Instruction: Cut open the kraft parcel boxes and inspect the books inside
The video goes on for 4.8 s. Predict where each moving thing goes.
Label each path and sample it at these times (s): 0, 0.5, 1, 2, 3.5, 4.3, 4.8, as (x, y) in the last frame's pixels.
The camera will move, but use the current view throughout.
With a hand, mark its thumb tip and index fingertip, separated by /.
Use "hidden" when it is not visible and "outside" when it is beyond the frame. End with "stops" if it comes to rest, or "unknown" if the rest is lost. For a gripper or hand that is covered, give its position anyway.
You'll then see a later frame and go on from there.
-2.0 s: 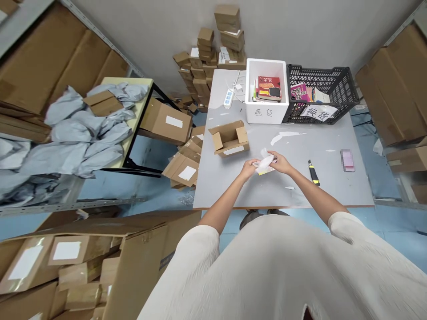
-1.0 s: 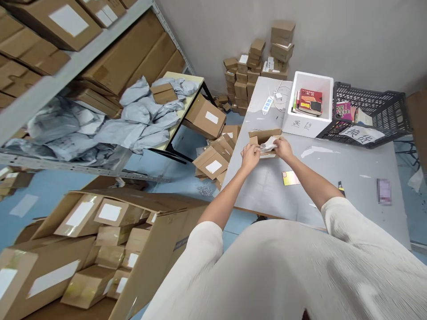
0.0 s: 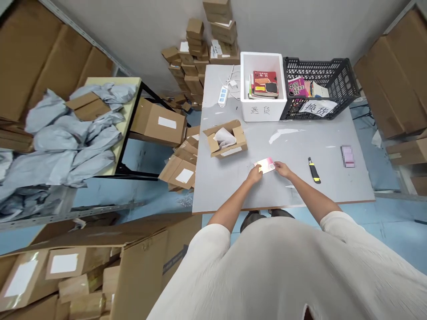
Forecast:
small yellow and pink book: (266, 165) (266, 168) (270, 161) (267, 167) (270, 153) (266, 155) (273, 145)
right hand: (274, 168)/(271, 163) (274, 171)/(273, 167) (276, 164)/(273, 162) (273, 171)/(273, 167) (278, 156)/(279, 155) (275, 161)/(274, 157) (278, 153)/(280, 151)

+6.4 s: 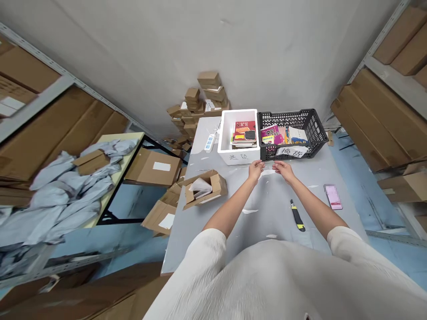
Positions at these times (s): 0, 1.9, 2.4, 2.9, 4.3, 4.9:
white packing wrap: (200, 187) (189, 195) (139, 198) hidden hidden hidden
open kraft box: (203, 190) (196, 196) (150, 198) (148, 208) hidden hidden
left hand: (264, 162)/(262, 161) (197, 210)/(191, 201) (156, 215)/(144, 209) (160, 224)/(150, 216) outside outside
right hand: (274, 165)/(274, 162) (211, 198)/(218, 189) (166, 197)/(175, 177) (180, 207)/(181, 198) outside outside

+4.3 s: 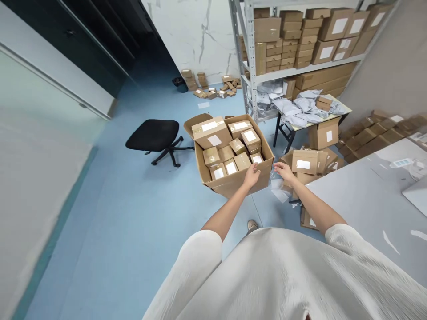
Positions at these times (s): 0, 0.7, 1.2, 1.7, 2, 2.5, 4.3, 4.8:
square kraft parcel with white label: (250, 139) (250, 139) (250, 139) (247, 137) (246, 140) (246, 140) (358, 189) (360, 190)
left hand: (260, 170)/(258, 162) (239, 164)/(238, 156) (245, 152)/(243, 147) (249, 150)/(245, 147) (249, 152)/(246, 150) (246, 153)/(244, 147) (336, 198)/(341, 192) (312, 179)/(315, 172)
right hand: (272, 167)/(273, 166) (253, 159)/(252, 157) (255, 148)/(254, 145) (253, 149)/(253, 143) (252, 150)/(254, 147) (253, 149)/(256, 146) unknown

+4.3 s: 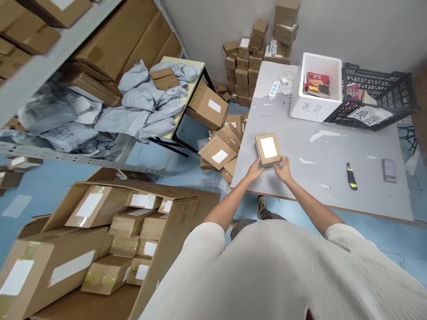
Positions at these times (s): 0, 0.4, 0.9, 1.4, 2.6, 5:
square kraft parcel with white label: (268, 149) (296, 146) stops
long kraft parcel with two labels: (47, 269) (47, 269) (47, 269) (47, 269) (46, 267) (263, 138)
left hand: (263, 169)/(263, 158) (233, 175)/(231, 164) (180, 214)/(175, 206) (146, 248)/(141, 240) unknown

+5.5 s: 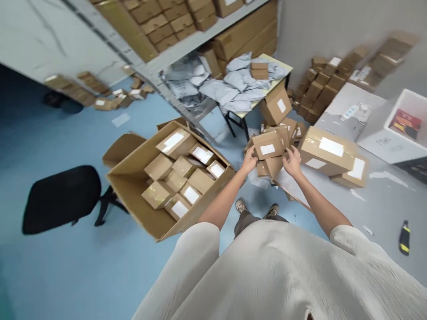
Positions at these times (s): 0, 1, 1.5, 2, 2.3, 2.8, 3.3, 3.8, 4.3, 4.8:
small taped kraft parcel: (183, 166) (183, 166) (183, 169) (177, 155) (201, 139) (284, 153) (320, 177) (310, 176) (318, 182) (345, 192)
left hand: (258, 159)/(256, 144) (186, 181)/(182, 177) (190, 178)/(185, 173) unknown
right hand: (283, 158)/(284, 149) (198, 173)/(199, 170) (190, 174)/(193, 168) (188, 160)/(193, 153) (214, 150)/(220, 142) (290, 167)/(294, 161) (323, 188)/(327, 183) (314, 189)/(314, 186) (321, 197)/(324, 193) (343, 207)/(348, 199)

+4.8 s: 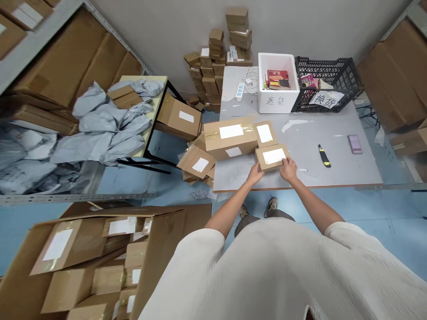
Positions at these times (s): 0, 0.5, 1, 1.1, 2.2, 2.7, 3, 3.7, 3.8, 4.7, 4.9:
small taped kraft parcel: (272, 157) (282, 153) (283, 155) (283, 155) (283, 155) (283, 155) (283, 155) (283, 155) (283, 155) (285, 152) (281, 152)
left hand: (266, 173)/(264, 162) (262, 163)/(262, 153) (233, 151)/(227, 135) (232, 152)/(225, 135) (220, 134)/(222, 132) (214, 135)/(217, 127) (216, 146)/(217, 138) (227, 152)/(226, 143) (229, 151)/(228, 143) (275, 152)/(275, 145) (273, 150)/(271, 144)
right hand: (281, 168)/(281, 159) (277, 160)/(276, 152) (251, 150)/(251, 140) (250, 149)/(252, 140) (242, 146)/(251, 133) (235, 148)/(243, 139) (238, 146)/(240, 139) (240, 149)/(241, 140) (244, 149)/(244, 141) (274, 155)/(276, 146) (277, 149)/(276, 140)

